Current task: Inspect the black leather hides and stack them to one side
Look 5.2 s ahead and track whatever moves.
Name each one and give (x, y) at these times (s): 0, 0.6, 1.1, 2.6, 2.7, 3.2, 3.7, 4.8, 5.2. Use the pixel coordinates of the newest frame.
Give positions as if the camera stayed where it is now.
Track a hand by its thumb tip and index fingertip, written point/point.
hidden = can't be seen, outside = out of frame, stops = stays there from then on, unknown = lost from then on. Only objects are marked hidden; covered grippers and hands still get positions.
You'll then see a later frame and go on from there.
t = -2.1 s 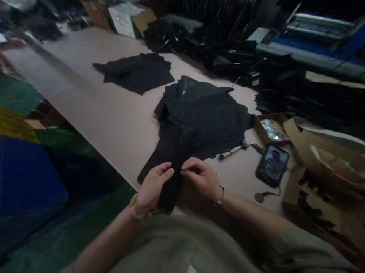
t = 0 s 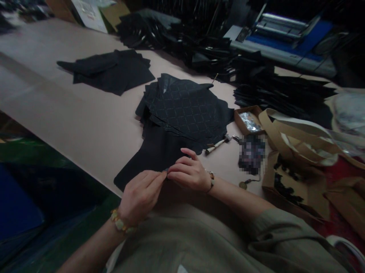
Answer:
black leather piece: (151, 158) (149, 159) (153, 159) (151, 160) (151, 159) (159, 165) (159, 171) (166, 183) (162, 184)
left hand: (162, 180)/(168, 174) (161, 187)/(170, 183) (157, 186)/(167, 183) (157, 187)/(164, 183) (157, 186)/(163, 183) (160, 189)/(164, 188) (158, 198)/(160, 203) (165, 176)/(161, 171) (162, 176)/(165, 171)
right hand: (172, 175)/(168, 178) (172, 180)/(169, 183) (174, 182)/(168, 184) (168, 183)/(165, 176) (167, 183)/(165, 178) (173, 190)/(176, 190) (169, 202)/(171, 197) (168, 169)/(173, 180) (170, 170)/(171, 178)

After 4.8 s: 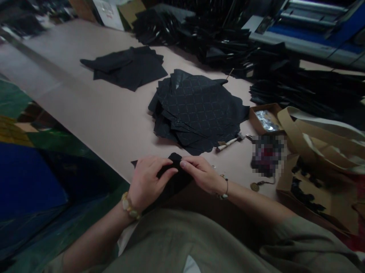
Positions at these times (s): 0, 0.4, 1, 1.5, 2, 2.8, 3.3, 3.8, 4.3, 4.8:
black leather piece: (176, 176) (172, 176) (172, 182) (167, 178) (166, 155) (166, 151) (170, 152) stops
small black metal fitting: hidden (175, 166) (172, 162) (152, 158) hidden hidden hidden (172, 162) (171, 164) (171, 165)
left hand: (175, 169)/(172, 164) (173, 169)/(175, 165) (170, 162)/(173, 163) (150, 158)/(152, 153) (154, 168)/(163, 162) (187, 181)/(186, 176) (184, 170)/(185, 165) (171, 165)/(171, 163) (171, 165)/(170, 166) (171, 166)/(169, 166)
right hand: (179, 163)/(183, 174) (180, 164)/(181, 172) (179, 164)/(180, 171) (181, 164)/(176, 151) (179, 159)/(178, 152) (181, 160)/(184, 148) (179, 161)/(179, 152) (179, 160)/(181, 155) (178, 162)/(179, 157) (177, 165)/(179, 158)

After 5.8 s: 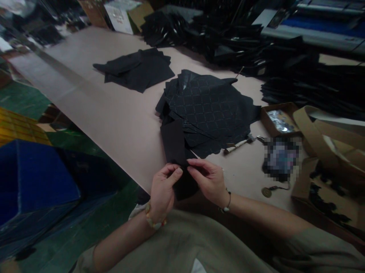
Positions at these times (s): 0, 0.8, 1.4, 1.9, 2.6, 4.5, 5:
black leather piece: (176, 153) (165, 153) (164, 154) (172, 158) (174, 158) (129, 61) (129, 61)
black leather piece: (212, 102) (212, 102) (212, 102) (212, 102) (212, 102) (211, 102) (204, 69)
left hand: (182, 169)/(180, 169) (173, 176)/(184, 169) (177, 180)/(174, 181) (177, 181)/(179, 183) (174, 185)/(185, 181) (189, 91)/(184, 89) (171, 67)/(165, 67)
right hand: (189, 168)/(186, 162) (186, 179)/(185, 181) (186, 179)/(184, 179) (195, 186)/(186, 185) (194, 185)/(185, 184) (315, 178)/(317, 177) (314, 180)/(314, 181)

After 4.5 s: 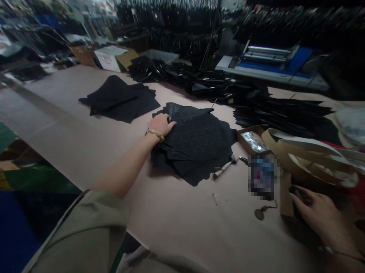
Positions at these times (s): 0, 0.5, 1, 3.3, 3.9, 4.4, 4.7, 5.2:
black leather piece: (194, 135) (184, 114) hidden hidden (160, 189) (159, 190) (159, 188) (159, 185)
small black metal fitting: hidden hidden (297, 195) (173, 215) (176, 198) (174, 202) (174, 200) hidden
left hand: (174, 122)/(169, 120) (156, 106)/(151, 105) unknown
right hand: (292, 192)/(294, 191) (292, 195)/(292, 195) (298, 188)/(298, 188) (176, 223)/(173, 211) (176, 203)/(178, 197) (173, 204)/(175, 200) stops

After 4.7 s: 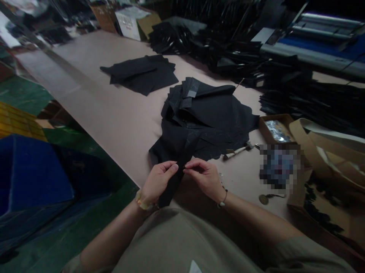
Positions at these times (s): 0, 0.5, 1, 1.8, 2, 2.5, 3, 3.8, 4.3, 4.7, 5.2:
left hand: (180, 164)/(183, 164) (180, 165)/(183, 164) (180, 164)/(183, 163) (182, 176)/(183, 173) (180, 177)/(184, 172) (178, 179)/(183, 173) (177, 187)/(174, 190) (175, 186)/(171, 188) (177, 193)/(173, 196) (176, 184)/(184, 185) (176, 194)/(182, 193)
right hand: (183, 170)/(185, 168) (182, 171)/(183, 169) (184, 170)/(184, 167) (184, 175)/(186, 168) (186, 174)/(189, 162) (188, 177)/(185, 177) (185, 184)/(182, 183) (184, 182)/(180, 177) (185, 190)/(187, 189) (188, 184)/(185, 179) (184, 189)/(186, 188)

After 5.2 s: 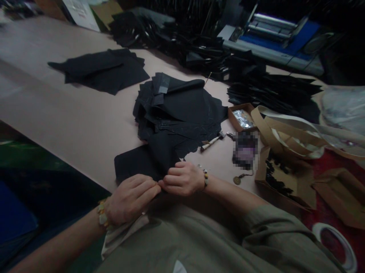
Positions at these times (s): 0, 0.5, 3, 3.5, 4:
black leather piece: (148, 158) (150, 157) (45, 31) stops
black leather piece: (181, 99) (181, 99) (168, 71) (113, 21) (62, 132)
left hand: (153, 194)/(161, 191) (153, 181)/(156, 180) (151, 63)/(150, 58) (113, 87)/(129, 86) (11, 109)/(42, 112)
right hand: (162, 186)/(165, 185) (165, 180)/(164, 176) unknown

